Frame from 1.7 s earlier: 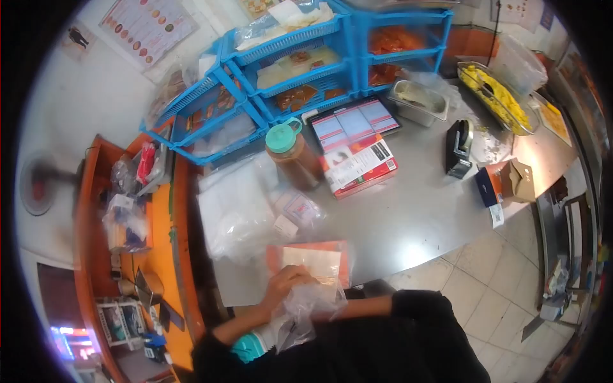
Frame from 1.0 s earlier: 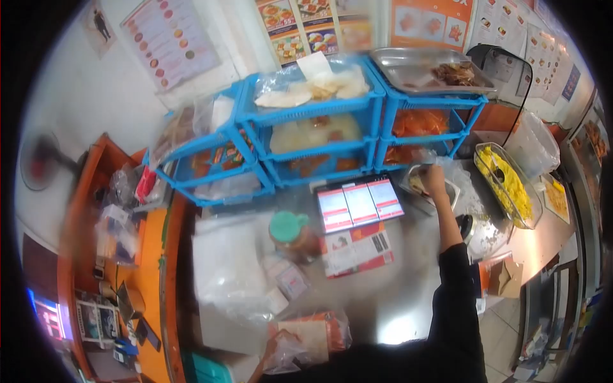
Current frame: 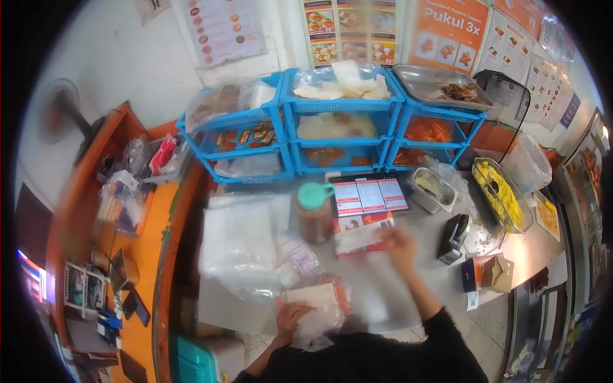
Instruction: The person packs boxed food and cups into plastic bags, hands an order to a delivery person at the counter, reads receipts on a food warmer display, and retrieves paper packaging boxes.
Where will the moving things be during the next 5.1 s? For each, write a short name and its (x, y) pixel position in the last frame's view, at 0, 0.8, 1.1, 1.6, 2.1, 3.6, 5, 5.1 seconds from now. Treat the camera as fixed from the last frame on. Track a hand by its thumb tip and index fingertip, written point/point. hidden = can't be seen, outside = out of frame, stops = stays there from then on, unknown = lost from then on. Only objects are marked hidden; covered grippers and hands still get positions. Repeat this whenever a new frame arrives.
clear plastic bag packed with food boxes: (314, 306) (320, 294) (317, 298) (315, 298) (316, 300) (320, 304) stops
left hand: (305, 313)/(308, 306) (314, 292)/(316, 290) (315, 298)/(319, 300) (314, 299)/(317, 297) (313, 297)/(317, 296) (243, 295)/(242, 282) (240, 178)/(238, 164) (250, 173)/(249, 163)
right hand: (382, 233)/(381, 231) (307, 321)/(308, 315) (304, 317)/(305, 313) (318, 311)/(332, 305) (315, 312)/(329, 304) (269, 193)/(269, 191) (260, 174)/(263, 171) (256, 169)/(257, 168)

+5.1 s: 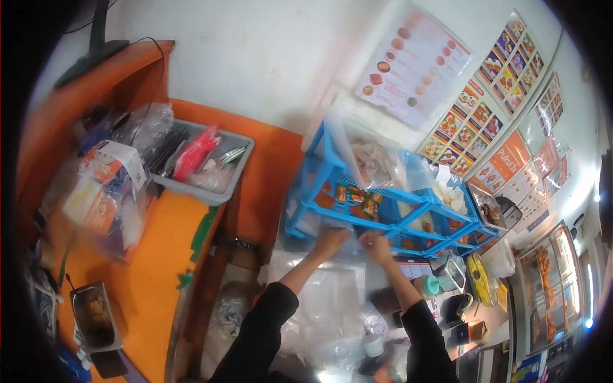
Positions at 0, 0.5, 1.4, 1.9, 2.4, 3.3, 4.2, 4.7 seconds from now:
small clear plastic bag: (352, 242) (392, 263) (350, 373) outside outside (380, 382) (441, 288) (441, 288)
long white receipt with black bars: hidden hidden hidden hidden hidden hidden (472, 359) (426, 361)
left hand: (344, 239)/(348, 228) (373, 281)/(385, 273) outside outside outside outside (467, 365)/(472, 353) (425, 365)/(428, 354)
right hand: (361, 241)/(363, 240) (425, 253)/(423, 250) outside outside outside outside (463, 311)/(457, 313) (454, 322)/(449, 326)

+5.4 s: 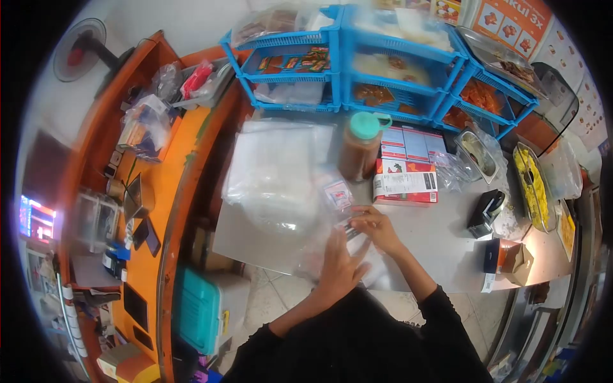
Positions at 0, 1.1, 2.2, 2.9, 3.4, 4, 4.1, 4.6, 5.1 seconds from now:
clear plastic bag packed with food boxes: (335, 257) (335, 257) (342, 248) (348, 249) (348, 249) (348, 249) (348, 249) (349, 247) (339, 245)
long white receipt with black bars: (362, 251) (365, 254) (375, 236) (379, 264) (386, 297) (388, 300) (389, 302) (368, 241) (369, 248)
left hand: (368, 263)/(368, 240) (366, 277)/(370, 259) (384, 279)/(369, 274) (380, 295)/(380, 294) (370, 317)/(372, 312) (382, 305)/(392, 302) (385, 302)/(393, 299) (363, 224)/(357, 201) (367, 234)/(370, 214)
right hand: (355, 224)/(352, 220) (371, 212)/(367, 197) (466, 240)/(474, 231) (394, 291)/(396, 294) (434, 272)/(425, 285) (390, 312)/(382, 324) (392, 312)/(382, 325) (366, 273)/(360, 280) (492, 229)/(491, 231)

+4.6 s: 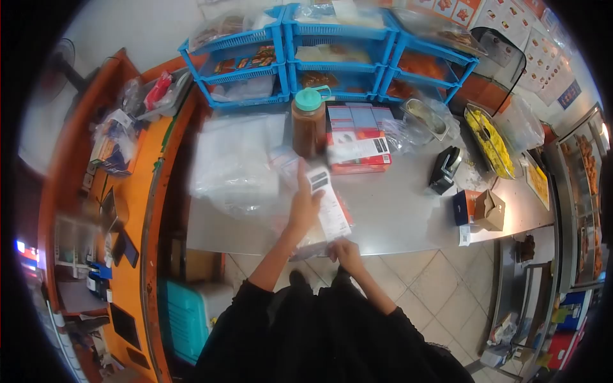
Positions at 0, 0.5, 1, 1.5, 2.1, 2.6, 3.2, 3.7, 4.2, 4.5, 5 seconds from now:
clear plastic bag packed with food boxes: (314, 218) (304, 218) (306, 218) (304, 225) (309, 230) (314, 231) (395, 192) (423, 179) stops
long white receipt with black bars: (329, 204) (328, 209) (328, 208) (330, 216) (334, 218) (337, 226) (397, 165) (418, 160) stops
large clear plastic bag: hidden hidden hidden hidden hidden hidden hidden (246, 176) (245, 187) (239, 159) (287, 196)
left hand: (320, 187)/(310, 166) (325, 195)/(324, 176) (322, 198)/(322, 183) (333, 218)/(326, 193) (332, 222)/(325, 198) (314, 232)/(300, 211) (412, 179)/(405, 180) (264, 151)/(259, 144) (227, 177)/(225, 172) (206, 131)/(208, 137) (300, 144)/(310, 133)
right hand: (334, 238)/(330, 248) (454, 183)/(454, 186) (445, 189)/(436, 197) (425, 188)/(421, 192) (317, 186)/(316, 184) (331, 189)/(327, 182) (490, 215)/(511, 211) (489, 214)/(503, 198) (435, 216)/(456, 201) (430, 216)/(455, 205) (301, 212)/(302, 208)

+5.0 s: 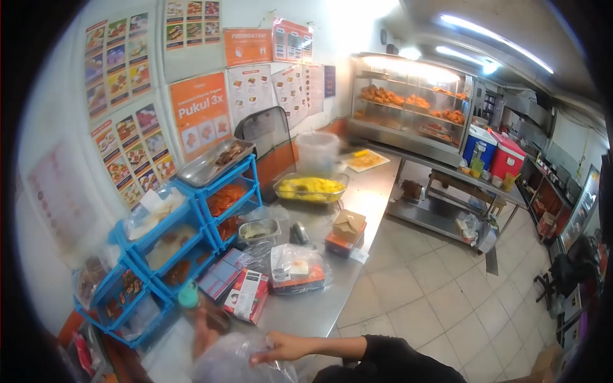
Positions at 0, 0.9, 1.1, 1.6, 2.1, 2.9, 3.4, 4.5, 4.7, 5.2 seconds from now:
large clear plastic bag: (239, 360) (381, 263) (385, 293) (381, 253) (373, 262) (304, 325) (306, 326) (287, 336) (269, 379) outside
orange and blue katsu box: (342, 241) (342, 241) (342, 241) (342, 241) (342, 241) (342, 241) (347, 232) (293, 345) (294, 367) (269, 369)
small brown paper box: (349, 226) (349, 226) (349, 226) (349, 226) (349, 226) (345, 229) (340, 272) stops
left hand: (214, 330)/(212, 320) (380, 276)/(378, 273) (393, 287)/(389, 279) (350, 279)/(346, 265) (343, 310)/(339, 301) (303, 363)/(284, 361) (294, 355)/(285, 355) outside/(283, 376) outside outside
right hand: (255, 359)/(254, 358) (401, 255)/(403, 257) (383, 285)/(389, 287) (417, 232)/(419, 238) (373, 223)/(362, 219) (346, 237)/(339, 218) (352, 252)/(337, 234) (325, 350)/(292, 321) (315, 367)/(275, 358) outside/(253, 346)

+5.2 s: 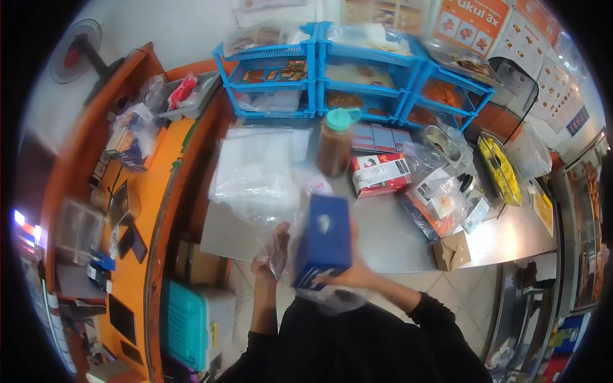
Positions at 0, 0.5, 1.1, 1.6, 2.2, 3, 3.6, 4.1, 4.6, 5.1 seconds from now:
large clear plastic bag: (306, 259) (297, 251) (281, 254) (335, 248) (340, 256) (243, 180) (242, 151) (245, 187) (266, 214) (322, 214)
orange and blue katsu box: (326, 241) (320, 233) (280, 270) (333, 238) (333, 238) (333, 238) (333, 238) (333, 238) (322, 231) hidden
small brown paper box: (451, 251) (451, 251) (451, 251) (451, 251) (447, 251) hidden hidden (261, 196) (268, 213) hidden
thin white packet: hidden hidden hidden hidden hidden (205, 85) (239, 97) (217, 124) hidden hidden
left hand: (263, 254)/(278, 220) (258, 245)/(266, 228) (233, 289)/(247, 290) (245, 235)/(268, 190) (271, 258)/(288, 236) (210, 212)/(223, 218) (222, 167)/(233, 174) (236, 178)/(239, 182) (221, 183)/(231, 183) (322, 240)/(322, 209)
right hand: (317, 277)/(346, 214) (333, 263)/(334, 208) (288, 281)/(274, 254) (386, 282)/(375, 250) (451, 289)/(463, 232) (241, 110)/(243, 106) (255, 110)/(257, 107) (270, 177)/(268, 171) (333, 267)/(340, 261) (304, 251)/(316, 212)

